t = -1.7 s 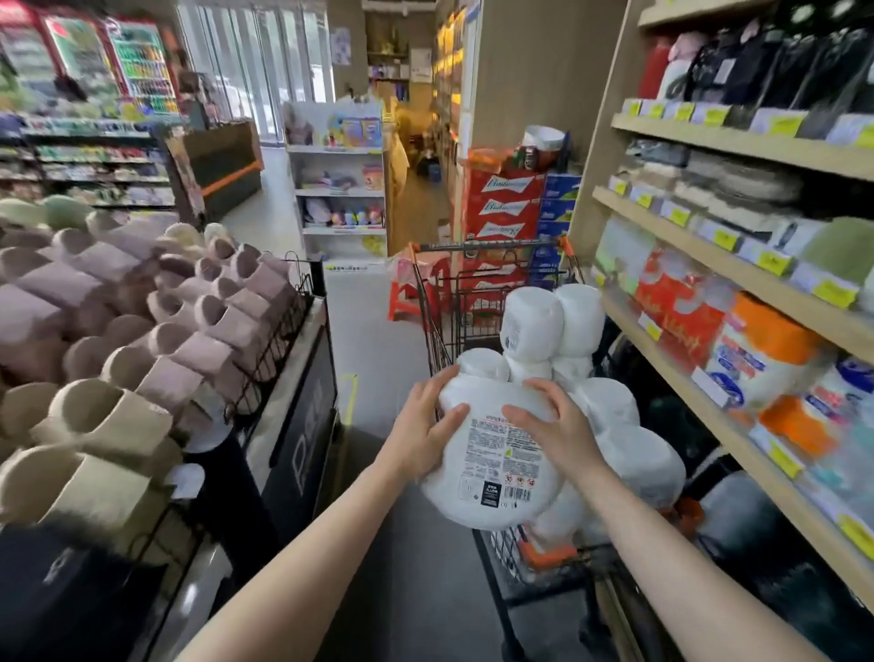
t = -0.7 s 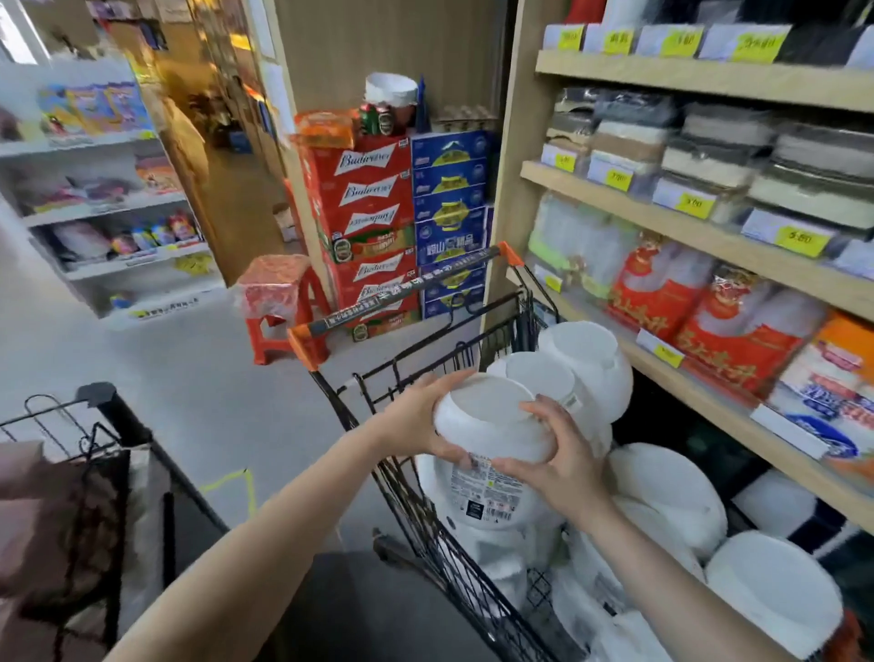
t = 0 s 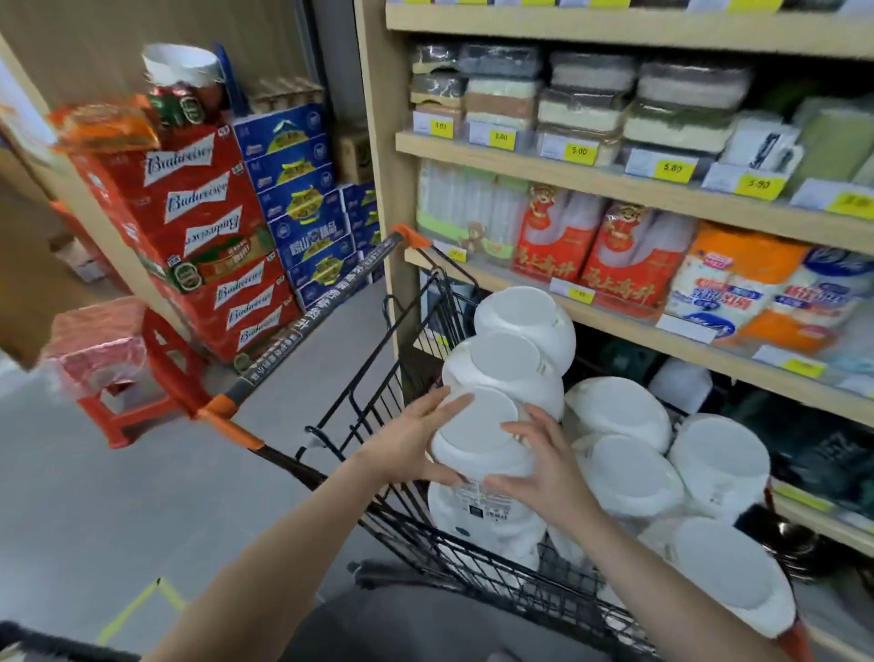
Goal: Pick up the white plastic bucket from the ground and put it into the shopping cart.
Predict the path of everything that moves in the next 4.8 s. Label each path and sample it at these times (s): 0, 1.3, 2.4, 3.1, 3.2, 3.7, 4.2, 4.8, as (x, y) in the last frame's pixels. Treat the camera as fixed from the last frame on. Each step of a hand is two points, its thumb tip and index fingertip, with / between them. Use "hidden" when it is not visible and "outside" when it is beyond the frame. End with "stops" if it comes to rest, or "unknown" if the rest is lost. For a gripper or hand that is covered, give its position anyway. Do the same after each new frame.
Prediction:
left hand: (466, 476)/(469, 389) outside unknown
right hand: (484, 480)/(497, 426) outside unknown

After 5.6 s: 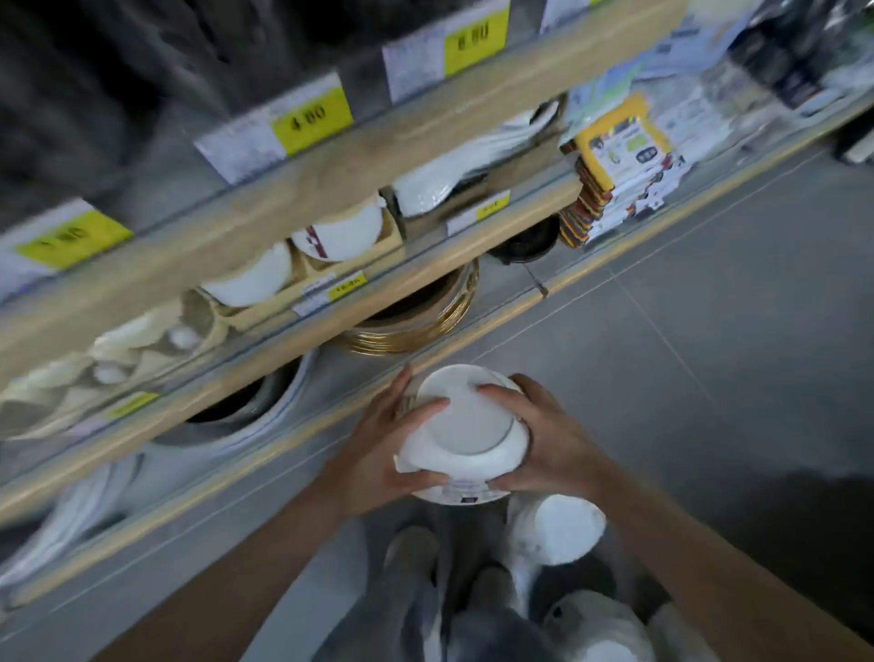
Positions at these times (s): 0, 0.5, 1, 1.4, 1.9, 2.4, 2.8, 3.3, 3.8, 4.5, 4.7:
white plastic bucket: (462, 433) outside hidden hidden hidden hidden hidden hidden hidden hidden hidden

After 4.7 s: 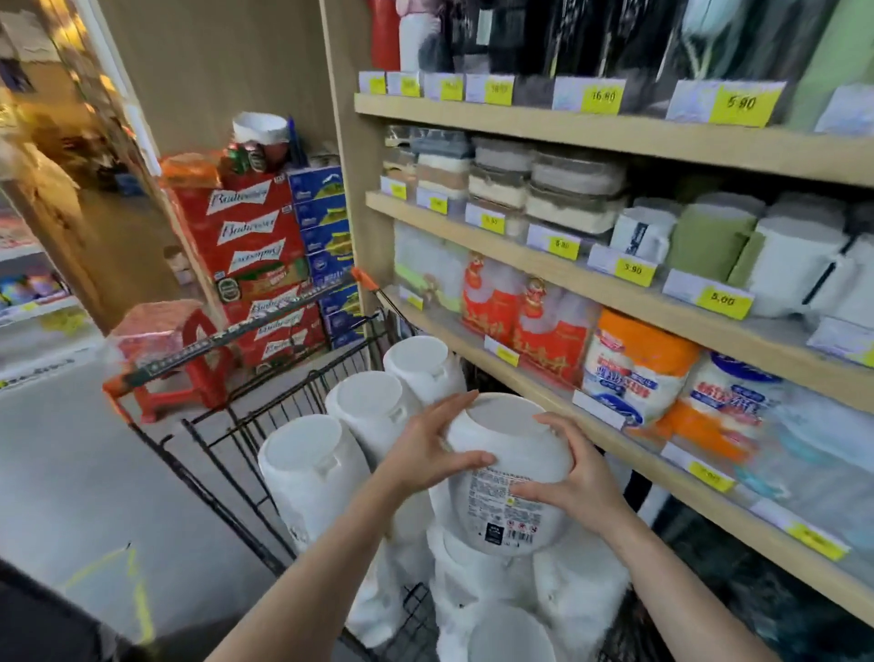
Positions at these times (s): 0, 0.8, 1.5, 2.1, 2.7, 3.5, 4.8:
white plastic bucket: (504, 472) (508, 437) (494, 435) (503, 443) (503, 443) hidden hidden
left hand: (495, 456)/(479, 394) (433, 399)/(431, 373) (431, 405)/(431, 380) (490, 419)/(501, 395) outside unknown
right hand: (508, 489)/(529, 421) (496, 455)/(527, 409) (485, 453)/(517, 404) (550, 475)/(570, 432) outside unknown

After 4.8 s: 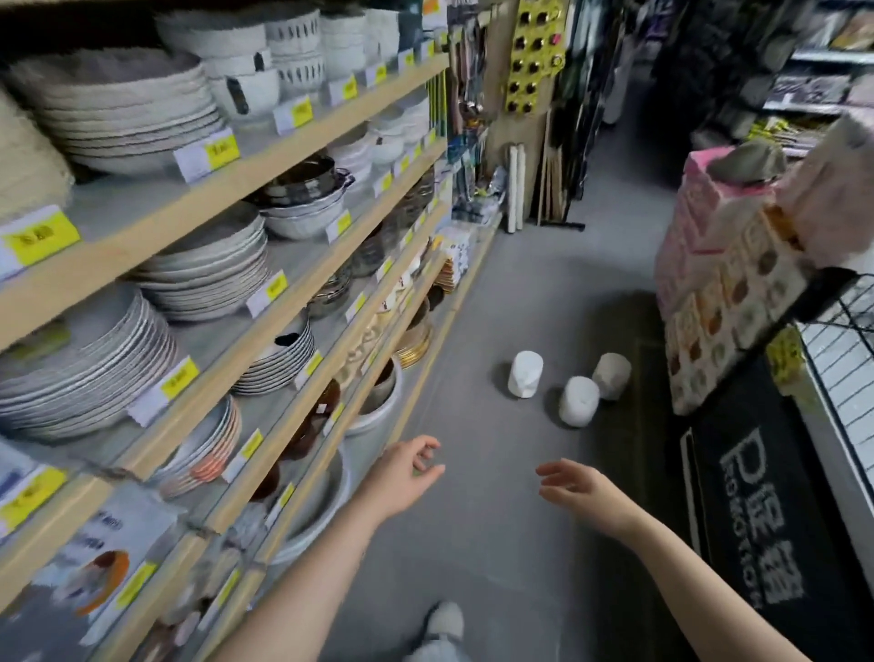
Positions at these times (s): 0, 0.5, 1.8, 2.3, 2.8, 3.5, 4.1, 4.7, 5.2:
white plastic bucket: (524, 374) (524, 374) (524, 374) (519, 375) (527, 325) (542, 283) (511, 410) outside hidden
left hand: (441, 466)/(440, 447) (501, 331)/(497, 323) (532, 376)/(522, 356) (522, 377)/(512, 358) (531, 322)/(516, 306) (533, 264)/(509, 260) (497, 394)/(458, 412) outside unknown
right hand: (540, 491)/(535, 475) (581, 350)/(579, 342) (538, 368)/(524, 349) (529, 373)/(517, 355) (544, 324)/(525, 302) (548, 266)/(525, 247) (494, 371)/(460, 364) outside unknown

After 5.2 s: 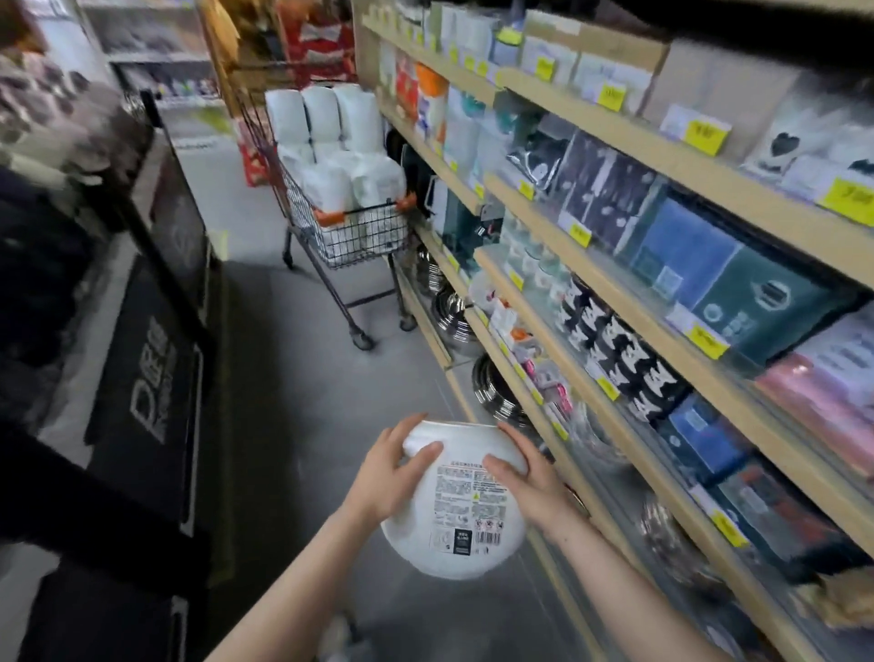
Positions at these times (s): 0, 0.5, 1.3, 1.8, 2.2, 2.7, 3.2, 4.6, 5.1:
white plastic bucket: (455, 498) (341, 305) (298, 151) (291, 95) (309, 93) (313, 104) (306, 102) hidden hidden
left hand: (441, 441)/(431, 410) (335, 270)/(335, 258) (291, 132)/(296, 130) (288, 87)/(294, 72) (306, 84)/(318, 81) (316, 98)/(326, 95) (312, 87)/(328, 97) (450, 378)/(461, 384) outside
right hand: (479, 459)/(494, 422) (358, 280)/(379, 270) (305, 143)/(319, 136) (299, 110)/(316, 93) (305, 98)/(327, 89) (313, 119)/(330, 99) (318, 108)/(330, 99) (408, 405)/(424, 418) outside

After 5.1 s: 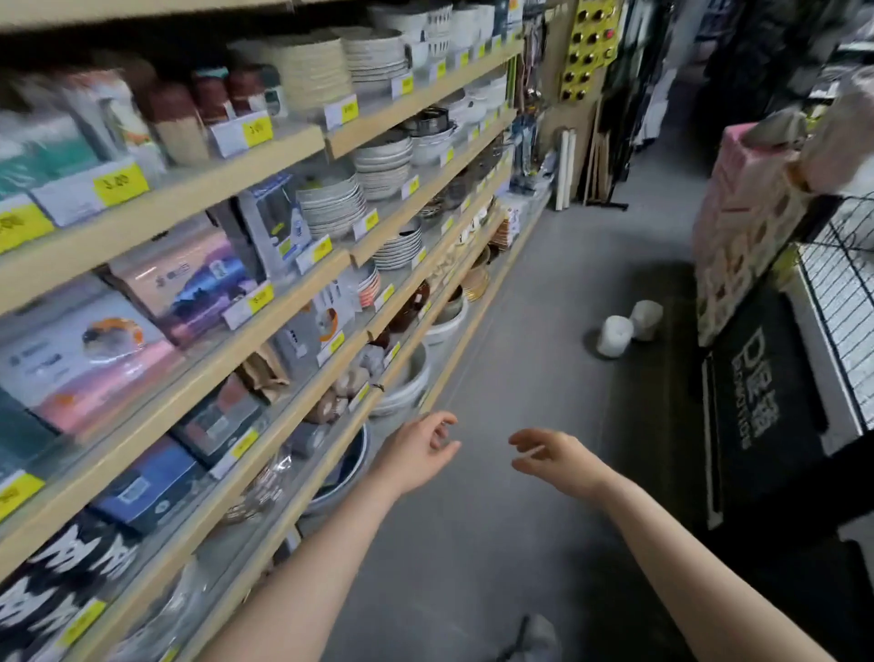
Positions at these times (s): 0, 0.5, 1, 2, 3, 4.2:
white plastic bucket: (615, 336) (615, 336) (615, 336) (615, 336) (595, 321) (577, 218)
left hand: (457, 443)/(455, 423) (550, 307)/(545, 300) (582, 223)/(580, 220) (603, 330)/(604, 319) (597, 315)/(593, 300) (572, 191)/(554, 193)
right hand: (513, 460)/(508, 441) (603, 318)/(598, 310) (631, 249)/(631, 245) (621, 330)/(626, 322) (606, 315)/(605, 298) (586, 176)/(569, 172)

